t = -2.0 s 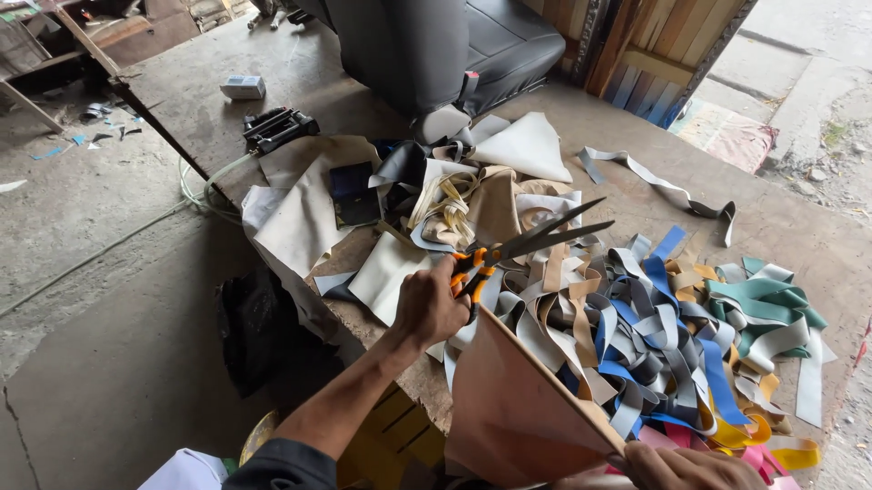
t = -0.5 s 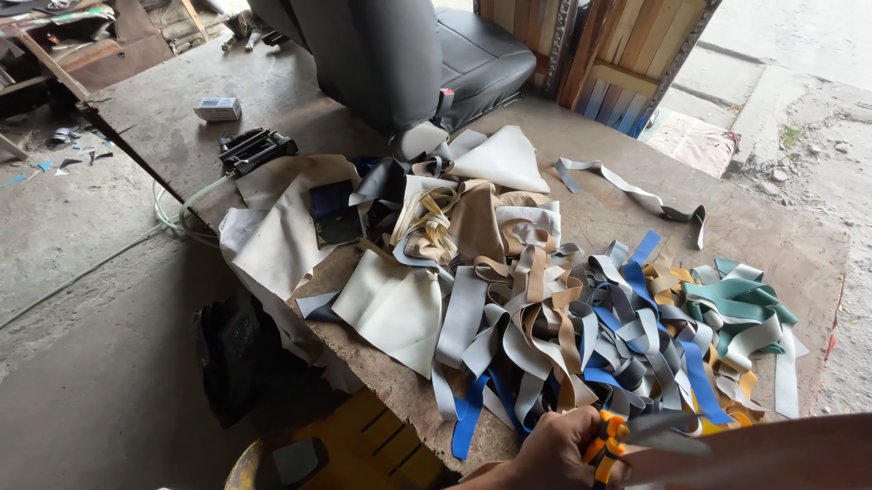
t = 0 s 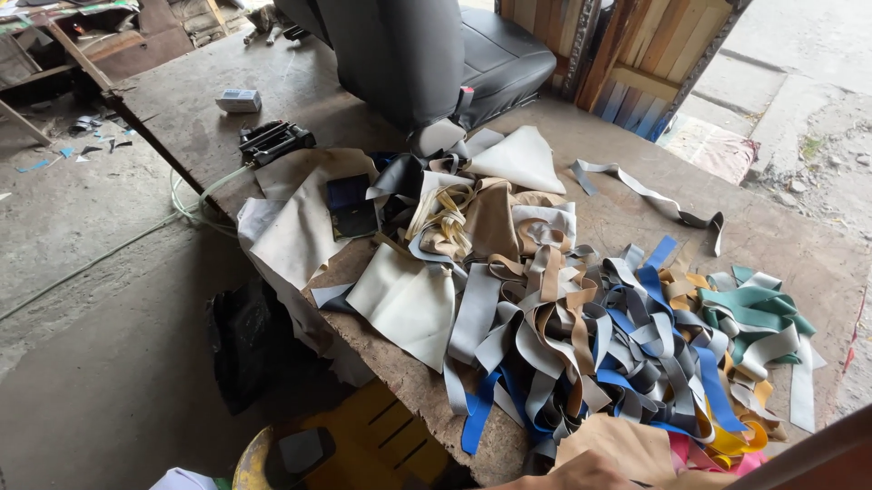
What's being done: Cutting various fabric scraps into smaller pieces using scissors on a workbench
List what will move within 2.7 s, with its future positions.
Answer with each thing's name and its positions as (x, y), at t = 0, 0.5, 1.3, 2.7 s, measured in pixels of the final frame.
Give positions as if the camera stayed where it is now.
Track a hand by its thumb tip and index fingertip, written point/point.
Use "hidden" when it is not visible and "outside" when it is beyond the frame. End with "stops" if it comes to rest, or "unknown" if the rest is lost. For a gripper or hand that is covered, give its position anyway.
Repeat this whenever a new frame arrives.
orange-handled scissors: (649, 462) outside (512, 320) (484, 396)
large tan leather sheet: (782, 461) (783, 453) (674, 383) (581, 370)

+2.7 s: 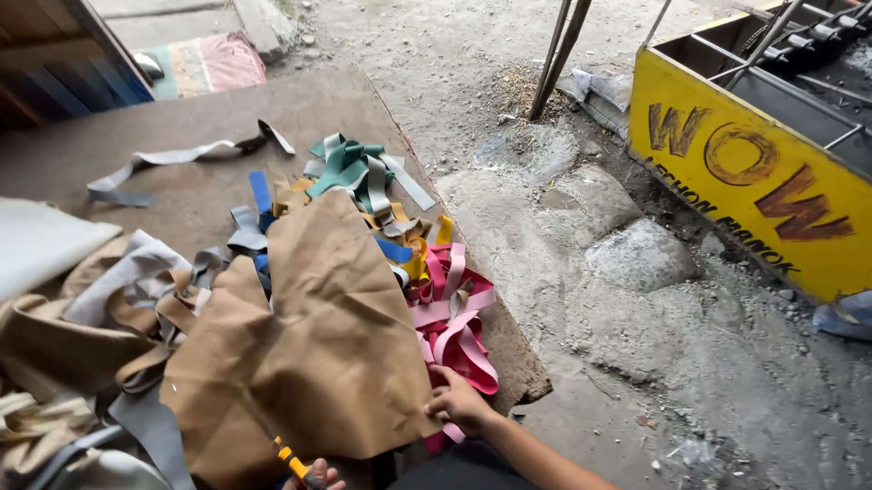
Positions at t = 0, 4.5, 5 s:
large tan leather sheet: (302, 347) (325, 329) (330, 322)
left hand: (322, 460)/(324, 462) (334, 442)/(345, 444) (310, 450)/(308, 448)

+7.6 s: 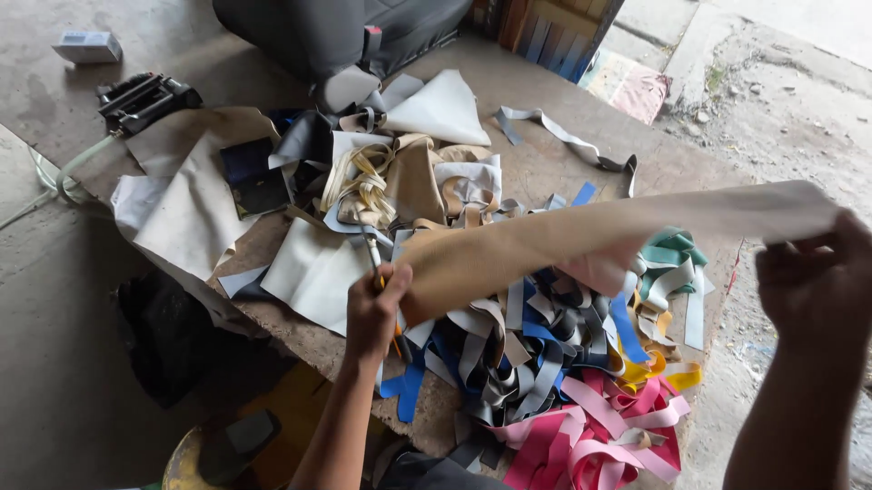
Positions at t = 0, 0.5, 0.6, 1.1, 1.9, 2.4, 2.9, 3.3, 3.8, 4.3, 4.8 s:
orange-handled scissors: (380, 282) (475, 433) (468, 449) outside outside outside outside outside (480, 486) (528, 472) (562, 463)
large tan leather sheet: (586, 245) (535, 333) (541, 337) (541, 333) (541, 333) (538, 340) (548, 355) (560, 358) (567, 359) (583, 368) (599, 386)
left hand: (405, 268)/(389, 299) (491, 438)/(488, 443) (483, 463)/(482, 459) outside outside outside outside outside outside outside outside
right hand: (825, 206)/(825, 235) (645, 418)/(644, 427) (589, 479)/(578, 478) outside (493, 461)/(499, 464) (492, 448)/(494, 455) (474, 488)/(477, 476) outside outside outside outside

